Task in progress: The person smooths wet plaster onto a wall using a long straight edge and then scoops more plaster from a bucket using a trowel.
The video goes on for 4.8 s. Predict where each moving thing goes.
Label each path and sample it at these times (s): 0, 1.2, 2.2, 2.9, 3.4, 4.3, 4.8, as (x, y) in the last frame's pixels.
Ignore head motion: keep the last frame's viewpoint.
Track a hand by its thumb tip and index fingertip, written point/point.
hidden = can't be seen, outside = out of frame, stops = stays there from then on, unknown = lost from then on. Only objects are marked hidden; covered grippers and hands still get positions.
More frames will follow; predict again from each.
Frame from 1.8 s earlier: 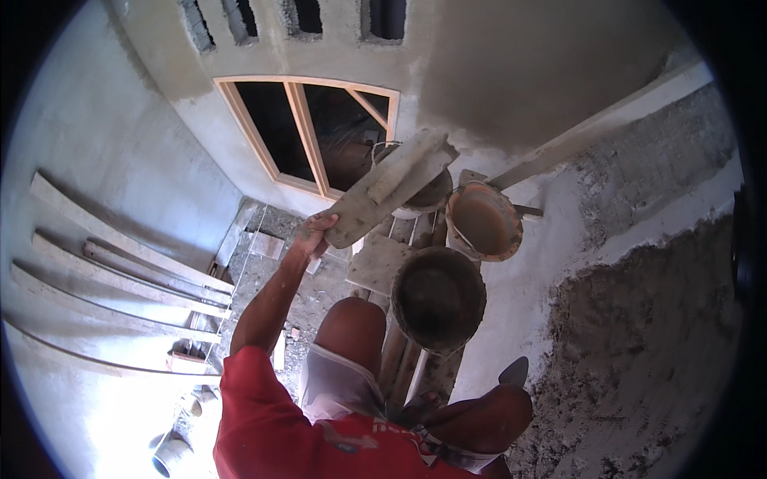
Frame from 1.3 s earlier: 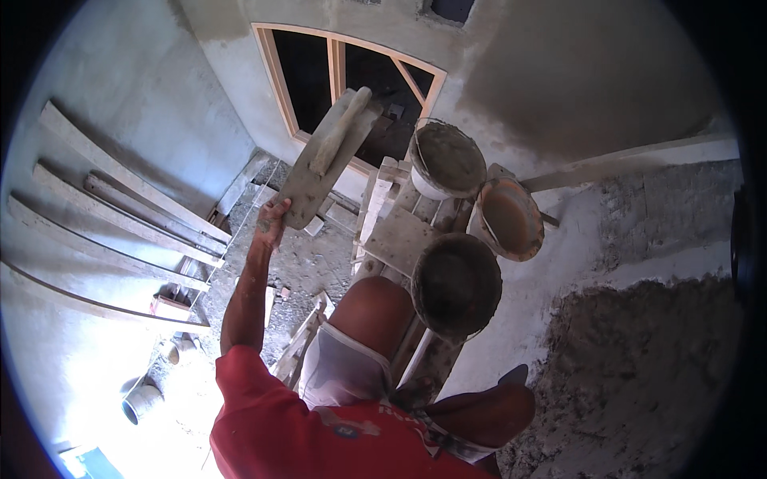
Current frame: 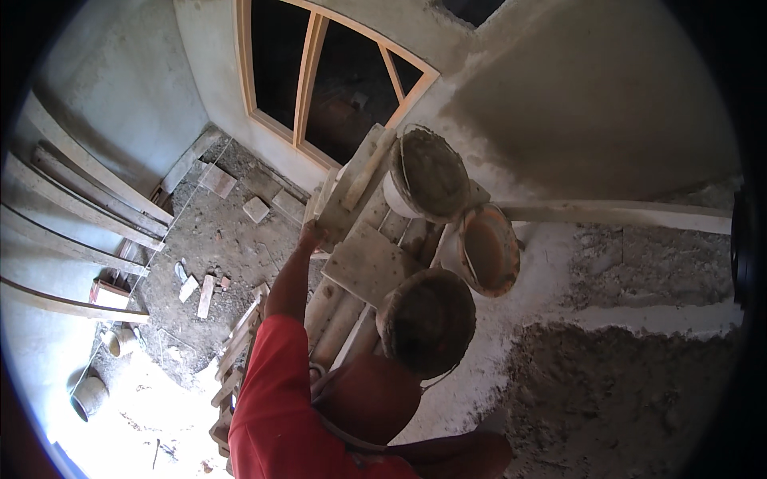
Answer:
metal trowel: (494, 423) (437, 342) (457, 318) (431, 350) (461, 315) (426, 323) (425, 323)
left hand: (327, 231)/(325, 226) (407, 321)/(408, 296) (406, 318)/(404, 288) (394, 311)/(390, 284) (402, 311)/(405, 288) (403, 314)/(407, 284) (400, 305)/(400, 274)
right hand: (511, 426)/(520, 415) (455, 359)/(456, 354) (476, 336)/(477, 333) (446, 369)/(445, 367) (471, 338)/(471, 337) (440, 350)/(439, 348) (435, 350)/(435, 343)

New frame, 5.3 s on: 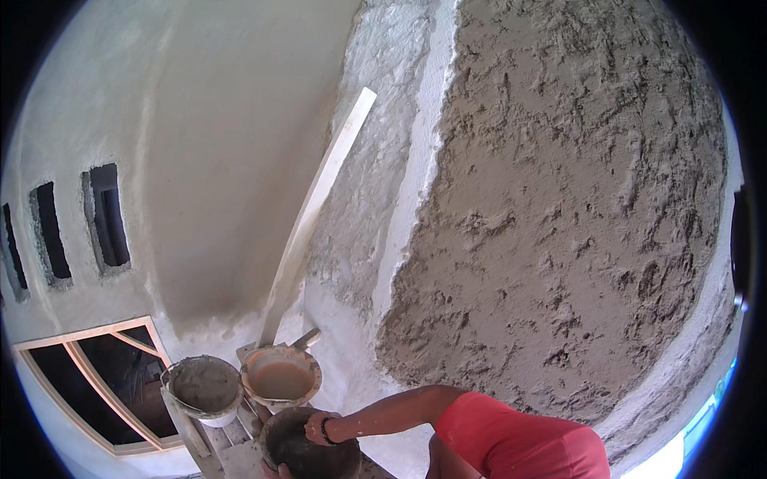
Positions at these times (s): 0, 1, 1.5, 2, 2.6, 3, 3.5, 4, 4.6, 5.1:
metal trowel: (301, 439) (305, 426) (323, 446) (307, 455) (322, 469) (321, 460) (312, 457) (308, 431) (325, 464) (314, 454)
right hand: (322, 437)/(322, 431) (332, 425)/(328, 422) (344, 436)/(342, 435) (333, 449)/(331, 441) (339, 467)/(348, 466) (338, 446)/(340, 447) (344, 452)/(344, 452) (328, 429)/(327, 427) (347, 450)/(347, 449) (336, 452)/(338, 449)

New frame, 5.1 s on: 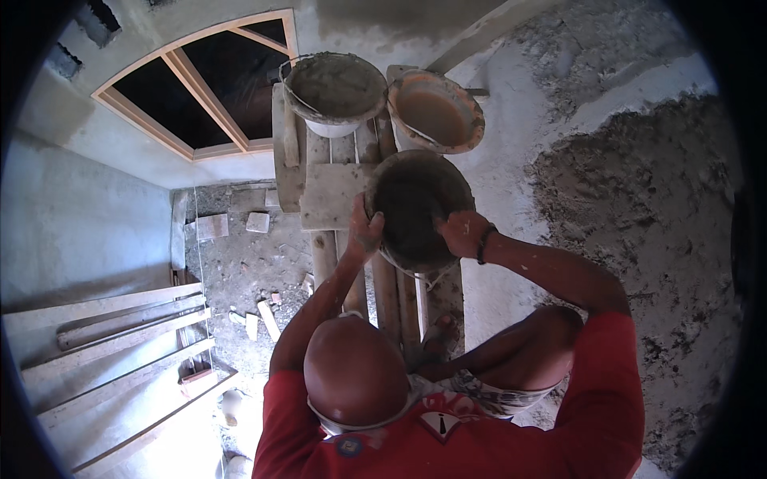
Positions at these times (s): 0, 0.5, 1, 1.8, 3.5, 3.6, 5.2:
metal trowel: (425, 218) (441, 194) (429, 228) (426, 216) (430, 220) (431, 219) (334, 97)
black mortar bucket: (418, 211) (423, 209) (430, 213) (429, 214) (422, 215) (422, 214) (379, 206)
left hand: (379, 213)/(372, 194) (382, 208)/(378, 187) (394, 208)/(392, 185) (393, 213)/(388, 191) (387, 219)/(380, 196) (386, 218)/(380, 195) (339, 225)/(328, 207)
right hand: (450, 232)/(453, 229) (469, 206)/(467, 205) (461, 238)/(463, 240) (459, 224)/(458, 227) (457, 232)/(459, 231) (457, 234)/(459, 233) (347, 106)/(358, 110)

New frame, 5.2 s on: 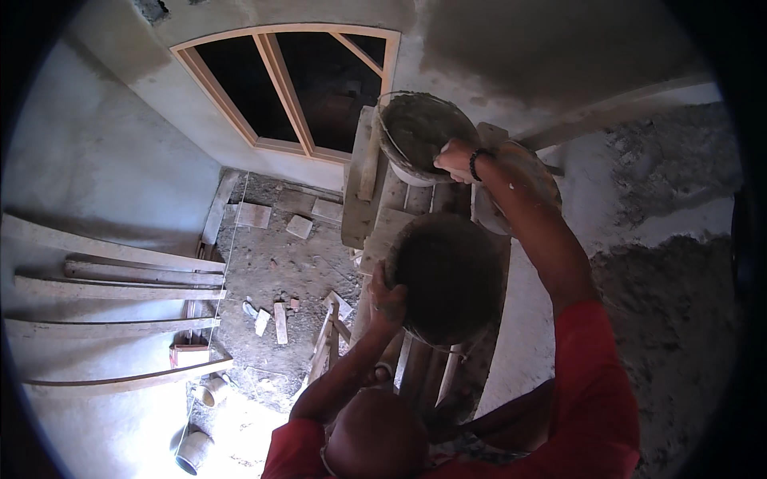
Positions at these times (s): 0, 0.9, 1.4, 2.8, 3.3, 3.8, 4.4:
metal trowel: (428, 148) (463, 168) (455, 270) (490, 279) (485, 321) (484, 323) (519, 300)
black mortar bucket: (446, 279) (445, 279) (444, 283) (463, 289) (484, 326) (477, 328) (506, 321)
left hand: (401, 287)/(394, 263) (398, 290)/(389, 264) (403, 287)/(397, 260) (425, 294)/(428, 266) (453, 318)/(464, 290) (446, 318)/(455, 290) (471, 314)/(483, 285)
right hand: (439, 162)/(448, 170) (507, 192)/(504, 201) (497, 292)/(489, 275) (508, 305)/(506, 301) (496, 348)/(495, 342) (496, 344)/(494, 338) (537, 328)/(536, 322)

